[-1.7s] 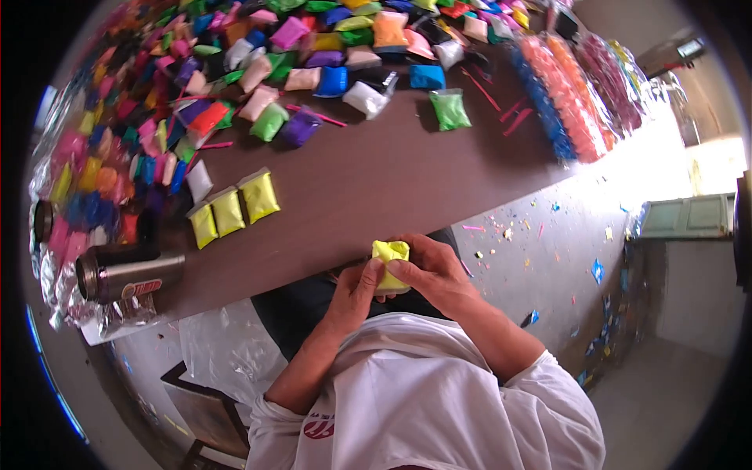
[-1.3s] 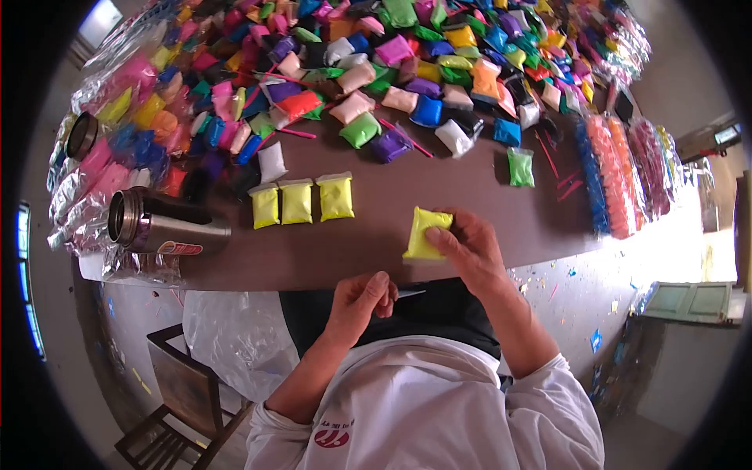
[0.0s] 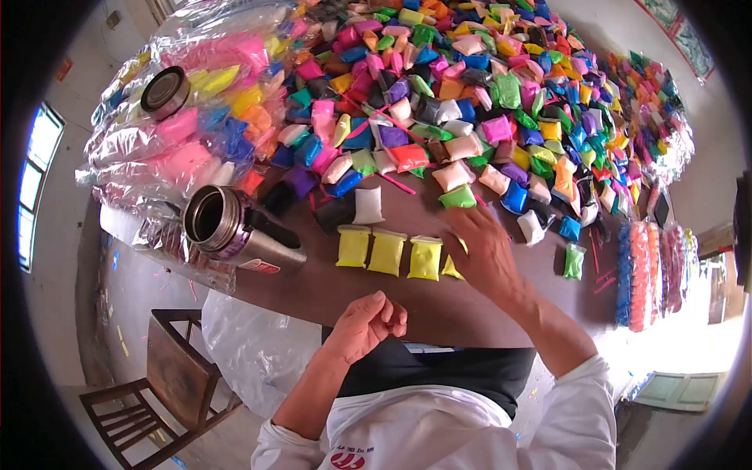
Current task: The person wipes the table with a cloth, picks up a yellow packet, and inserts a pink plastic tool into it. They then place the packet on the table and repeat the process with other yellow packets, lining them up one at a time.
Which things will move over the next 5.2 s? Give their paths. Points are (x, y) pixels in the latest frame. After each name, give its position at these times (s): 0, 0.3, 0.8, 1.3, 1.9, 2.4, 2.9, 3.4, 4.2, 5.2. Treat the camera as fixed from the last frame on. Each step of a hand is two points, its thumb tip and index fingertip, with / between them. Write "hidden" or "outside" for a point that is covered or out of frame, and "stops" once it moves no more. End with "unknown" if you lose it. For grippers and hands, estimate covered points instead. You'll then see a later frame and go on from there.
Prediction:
yellow clay packet: (342, 129) (342, 129) (345, 124) (408, 313) (468, 297) (492, 265) (483, 266) stops
yellow clay packet: (542, 154) (542, 154) (542, 154) (542, 154) (542, 154) (542, 154) (542, 154) (542, 154) (542, 154) (541, 254)
left hand: (375, 292)/(382, 320) (370, 295)/(379, 324) (365, 296)/(375, 327) (370, 285)/(406, 296) (403, 312)/(410, 335) (374, 293)/(385, 321) (375, 292)/(382, 323) (381, 302)/(385, 332) (375, 288)/(384, 316) (373, 292)/(385, 319)
right hand: (450, 236)/(448, 218) (342, 136)/(352, 121) (345, 129)/(357, 121) (417, 314)/(411, 303) (481, 308)/(486, 293) (510, 276)/(503, 266) (486, 279)/(492, 256) (476, 282)/(486, 250) (586, 199)/(589, 190) (548, 253)/(533, 244)

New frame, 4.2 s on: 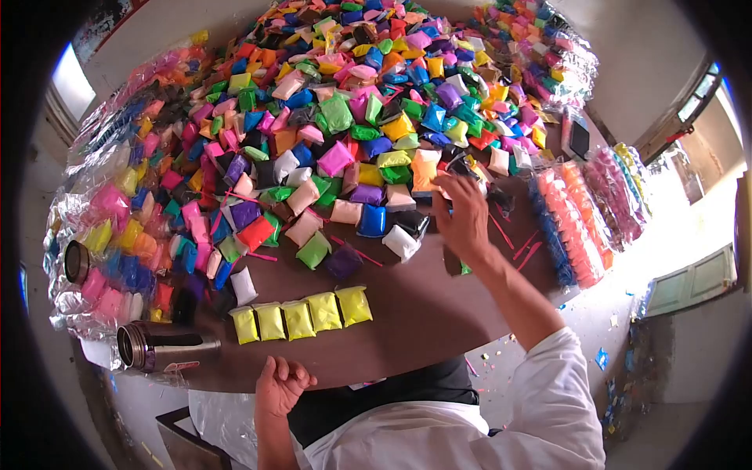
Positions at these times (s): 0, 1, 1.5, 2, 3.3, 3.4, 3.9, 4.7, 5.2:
yellow clay packet: (394, 159) (392, 279) (390, 301) stops
yellow clay packet: (457, 133) (457, 133) (457, 133) (457, 133) (457, 133) (457, 125) (468, 173) (311, 372) (322, 376)
left hand: (266, 356)/(281, 377) (263, 361)/(278, 381) (262, 362)/(277, 382) (262, 361)/(278, 382) (263, 359)/(279, 379) (262, 358)/(280, 378) (263, 359)/(279, 379) (297, 374)/(320, 374) (329, 381)/(338, 377)
right hand: (439, 193)/(438, 181) (393, 280)/(381, 272) (387, 305)/(397, 294) (390, 301)/(395, 294) (458, 129)/(466, 139) (450, 128)/(458, 138) (475, 179)/(467, 166) (317, 376)/(316, 364) (333, 374)/(329, 370)

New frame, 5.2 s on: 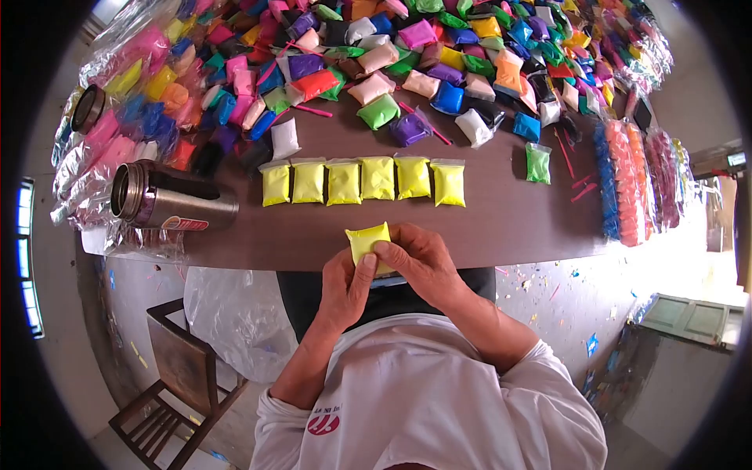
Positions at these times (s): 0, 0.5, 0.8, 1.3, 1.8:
yellow clay packet: (369, 247) (385, 250) (493, 193) (490, 184) (495, 179)
left hand: (371, 258)/(377, 259) (369, 252)/(375, 273) (378, 254)/(375, 278) (387, 251)/(377, 269) (389, 243)/(376, 263)
right hand: (382, 247)/(374, 244) (386, 256)/(375, 245) (493, 203)/(493, 184) (491, 205)/(488, 179) (497, 187)/(501, 170)

